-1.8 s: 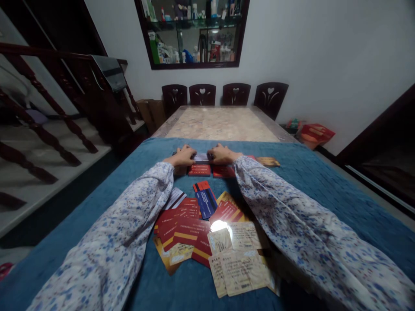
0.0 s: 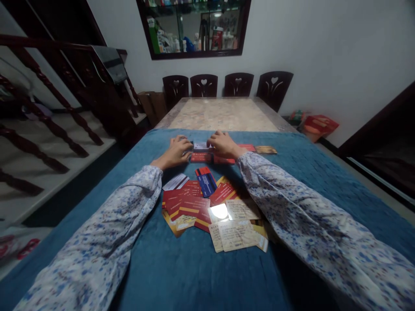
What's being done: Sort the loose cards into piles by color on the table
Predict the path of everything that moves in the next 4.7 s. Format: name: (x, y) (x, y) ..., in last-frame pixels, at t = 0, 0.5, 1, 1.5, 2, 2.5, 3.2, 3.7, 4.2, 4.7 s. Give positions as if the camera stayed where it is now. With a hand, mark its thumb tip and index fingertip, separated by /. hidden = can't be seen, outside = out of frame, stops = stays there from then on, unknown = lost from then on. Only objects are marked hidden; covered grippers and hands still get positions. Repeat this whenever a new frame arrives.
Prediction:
beige-gold card with printed text: (240, 209) (240, 209) (240, 209) (240, 209) (240, 209) (242, 207) (241, 208) (237, 196) (234, 185) (234, 182)
left hand: (190, 154)/(194, 149) (188, 168)/(193, 162) (199, 180)/(205, 175) (219, 194)/(225, 190) (229, 210)/(230, 206) (232, 216)/(230, 207) (231, 216)/(229, 209) (226, 197)/(230, 199) (221, 188)/(231, 180) (221, 187)/(228, 178)
right hand: (209, 149)/(207, 148) (211, 157)/(210, 159) (221, 166)/(220, 167) (235, 178)/(234, 179) (245, 195)/(244, 195) (245, 210)/(242, 203) (246, 214)/(244, 208) (245, 197)/(243, 200) (245, 187)/(238, 177) (241, 185)/(244, 185)

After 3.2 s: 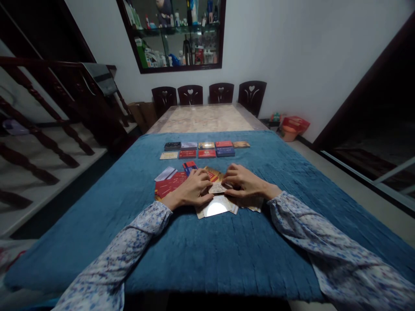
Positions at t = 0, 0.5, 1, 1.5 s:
beige-gold card with printed text: (219, 187) (216, 179) (214, 173) (214, 171)
left hand: (213, 197)/(212, 192) (208, 182)/(213, 184) (205, 177)/(213, 170) (205, 176)/(210, 169)
right hand: (223, 192)/(223, 190) (222, 180)/(223, 184) (225, 175)/(219, 168) (222, 174)/(225, 174)

